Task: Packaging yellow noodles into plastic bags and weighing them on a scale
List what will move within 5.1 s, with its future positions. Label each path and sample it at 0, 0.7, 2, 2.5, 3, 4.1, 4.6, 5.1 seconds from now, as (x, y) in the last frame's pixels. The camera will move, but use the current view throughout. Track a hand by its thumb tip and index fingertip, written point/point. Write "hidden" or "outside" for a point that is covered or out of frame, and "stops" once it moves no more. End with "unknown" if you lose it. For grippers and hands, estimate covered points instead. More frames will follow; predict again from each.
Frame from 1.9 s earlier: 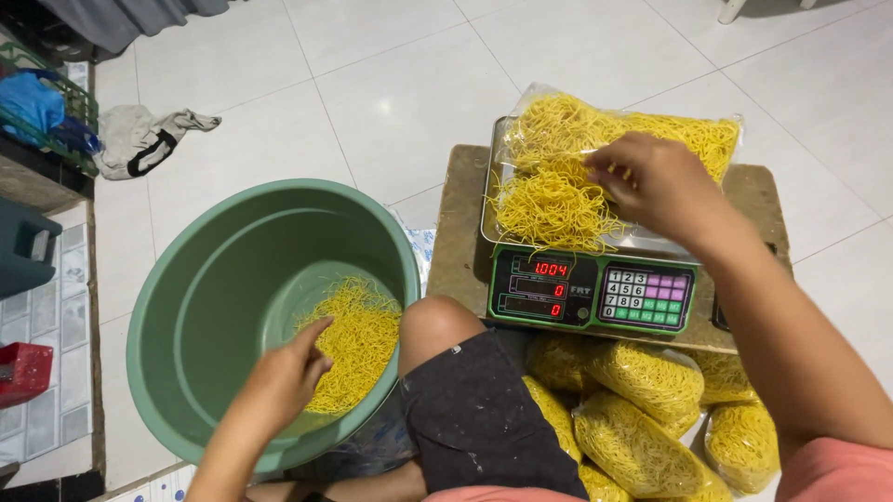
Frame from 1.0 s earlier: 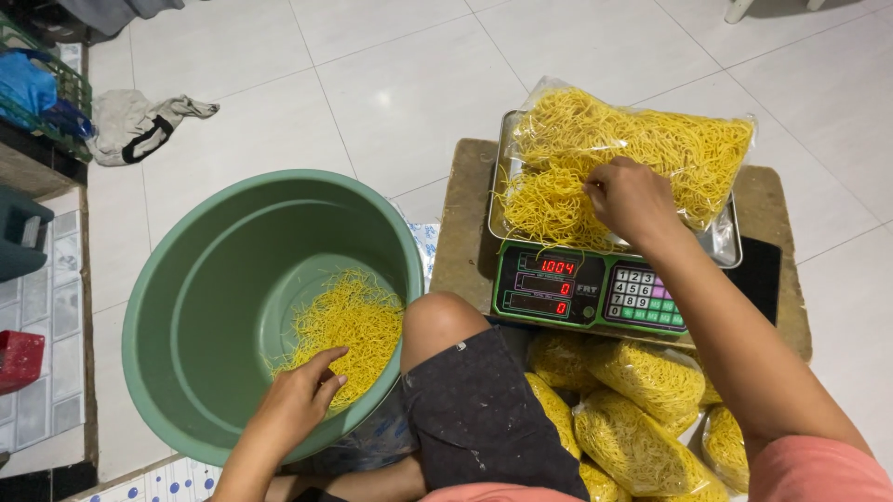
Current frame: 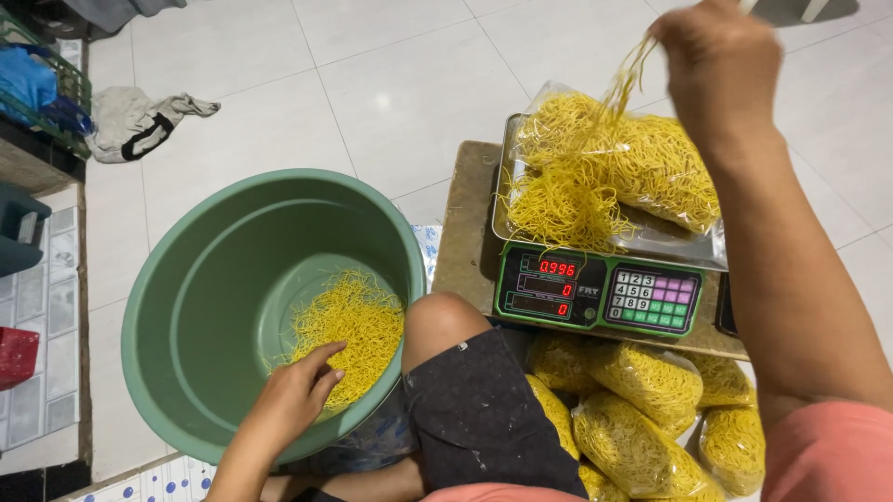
loose clump of yellow noodles: (562, 208) (562, 208) (562, 208) (562, 208) (562, 208) (562, 208) (546, 192) (542, 190)
few long yellow noodle strands: (628, 77) (617, 102) (572, 64) hidden hidden hidden hidden hidden
left hand: (341, 374)/(345, 344) (555, 167)/(555, 149) (570, 17)/(581, 26) unknown
right hand: (663, 19)/(652, 29) (635, 53)/(634, 69) (573, 174)/(573, 174) (568, 192)/(570, 189) (564, 179)/(570, 168) (617, 188)/(639, 182) (509, 210)/(552, 172) (539, 211)/(562, 172)

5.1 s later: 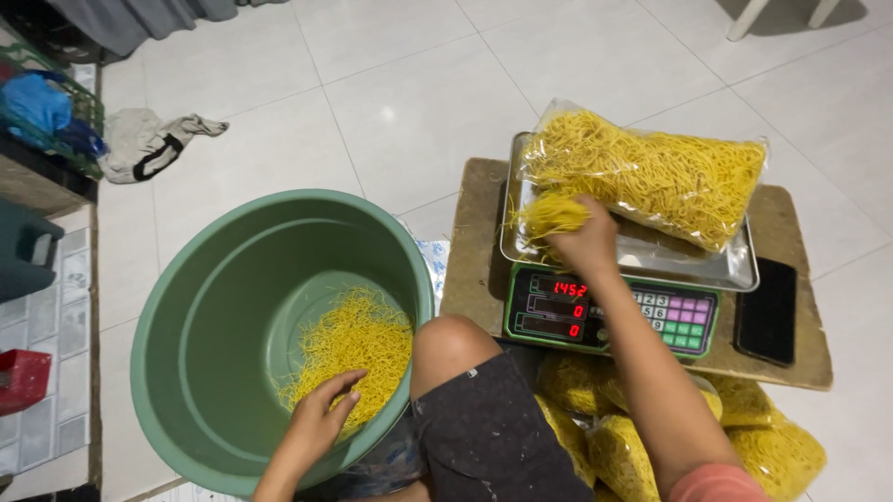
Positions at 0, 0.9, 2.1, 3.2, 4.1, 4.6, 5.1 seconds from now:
clear plastic bag of yellow noodles: (645, 172) (626, 168) (318, 388) (322, 393) (329, 417) (331, 408) (311, 415)
loose clump of yellow noodles: (553, 216) (726, 160) (450, 240) hidden hidden hidden hidden
left hand: (358, 394)/(366, 371) (531, 160)/(569, 131) (309, 332)/(312, 327) (320, 370)/(328, 368) (306, 364)/(312, 365) (306, 368)/(301, 366) (299, 411)/(292, 385)
right hand: (550, 237)/(572, 197) (723, 167)/(725, 157) (461, 247)/(452, 214) (354, 404)/(367, 397) (333, 392)/(337, 378) (398, 380)/(400, 379) (333, 381)/(335, 371)

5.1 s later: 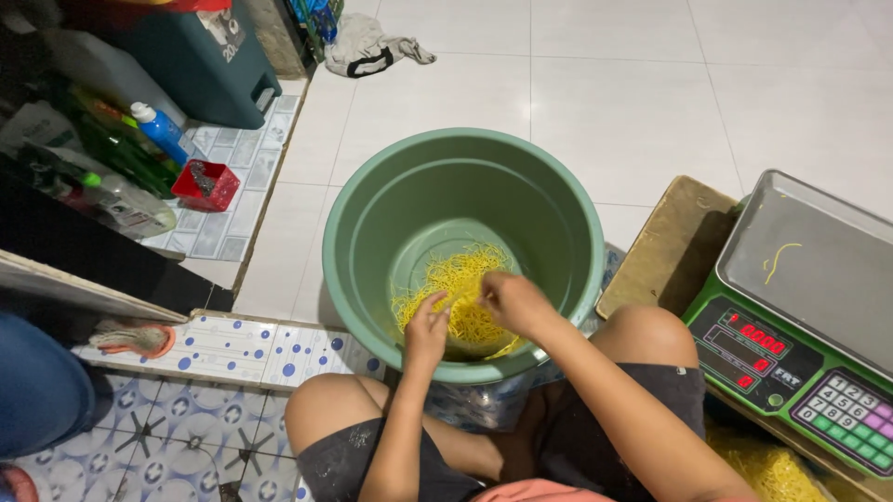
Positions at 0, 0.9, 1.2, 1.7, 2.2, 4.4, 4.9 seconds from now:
clear plastic bag of yellow noodles: (472, 321) (478, 305) (482, 309) (487, 314) (484, 312) (337, 421) (351, 379)
single yellow noodle strand: (777, 259) (777, 259) (777, 259) (770, 238) (579, 237) hidden hidden
right hand: (482, 306)/(485, 298) (490, 280)/(482, 283) (644, 229)/(619, 232) (771, 242)/(778, 253) (599, 242)/(597, 243) (300, 456)/(303, 450) unknown

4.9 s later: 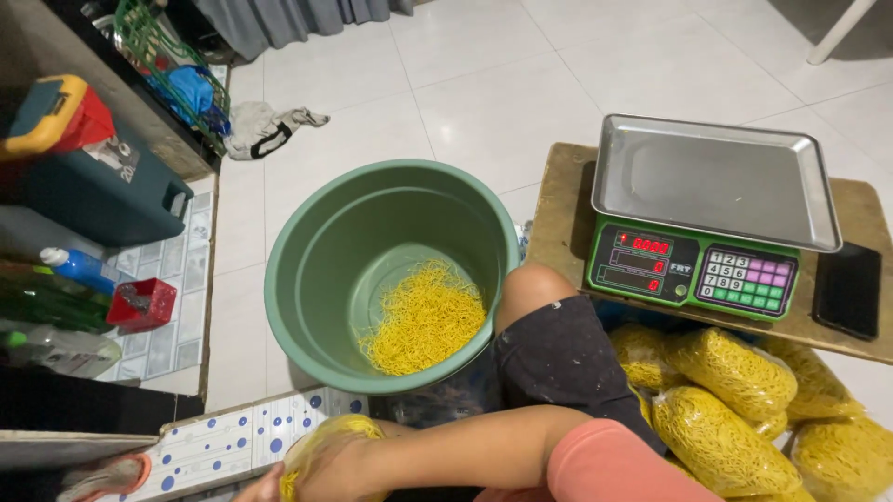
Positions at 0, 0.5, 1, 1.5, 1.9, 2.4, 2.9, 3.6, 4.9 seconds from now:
clear plastic bag of yellow noodles: (332, 449) outside outside outside outside outside outside outside outside
left hand: (337, 430)/(320, 425) outside/(222, 501) outside outside outside outside outside outside outside

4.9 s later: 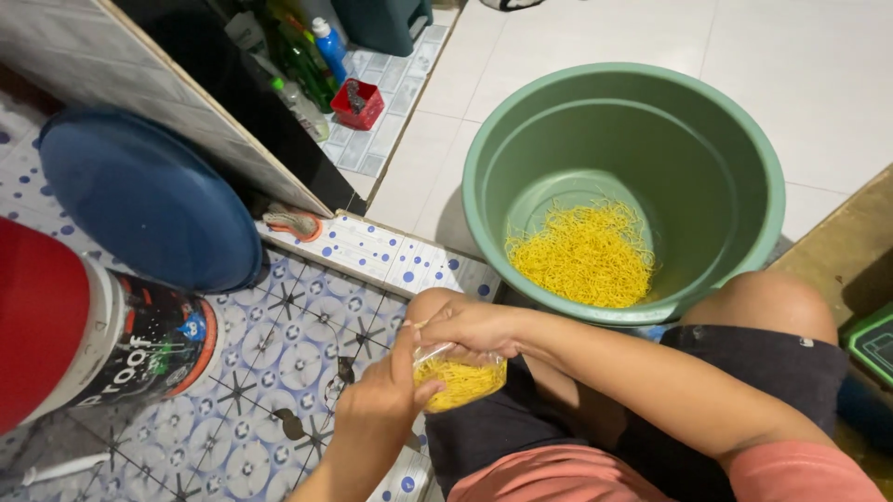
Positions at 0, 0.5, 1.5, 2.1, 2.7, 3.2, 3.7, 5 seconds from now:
clear plastic bag of yellow noodles: (458, 378) (440, 367) (457, 369) (454, 366) (465, 365) (440, 342) (448, 345) (449, 347)
left hand: (453, 388)/(407, 324) (432, 359)/(434, 372) (445, 385)/(434, 383) (440, 357)/(442, 372) (459, 375)/(443, 374) (425, 337)/(428, 341) (448, 338)/(428, 330) (430, 338)/(448, 335)
right hand: (414, 340)/(450, 343) (444, 383)/(453, 348) (450, 368)/(461, 372) (450, 361)/(452, 369) (455, 354)/(460, 358) (460, 349)/(451, 287) (450, 325)/(444, 326) (445, 317)/(442, 318)

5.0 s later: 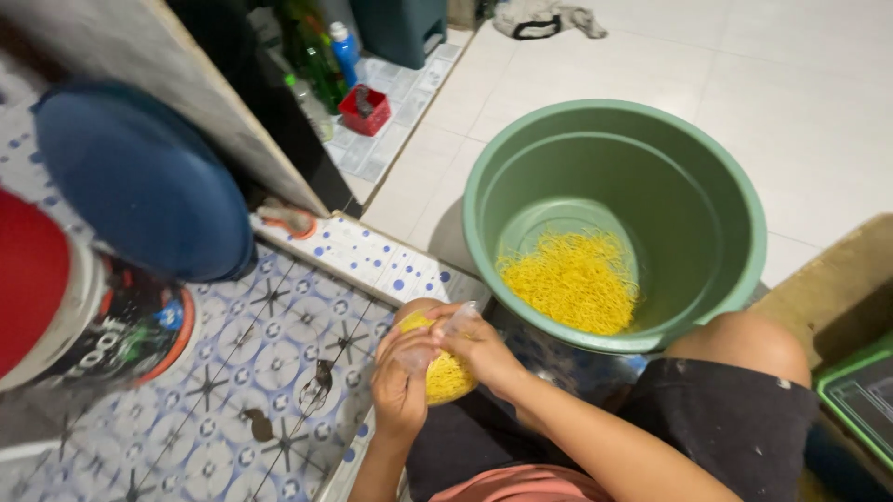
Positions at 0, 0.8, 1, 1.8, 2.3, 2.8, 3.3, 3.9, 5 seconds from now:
clear plastic bag of yellow noodles: (437, 363) (432, 350) (434, 355) (451, 374) (440, 370) (437, 364) (438, 375) (439, 378) (432, 375)
left hand: (419, 353)/(438, 351) (424, 341)/(435, 341) (425, 340)/(433, 341) (438, 349)/(438, 308) (439, 359)/(446, 371) (456, 338)/(469, 330) (453, 371)/(444, 374) (440, 377)/(434, 386) (439, 373)/(427, 390)
right hand: (434, 333)/(431, 333) (438, 295)/(431, 327) (435, 304)/(427, 317) (459, 330)/(457, 318) (438, 373)/(439, 332) (455, 358)/(458, 346) (451, 349)/(455, 352) (438, 354)/(436, 357) (437, 384)/(429, 378)

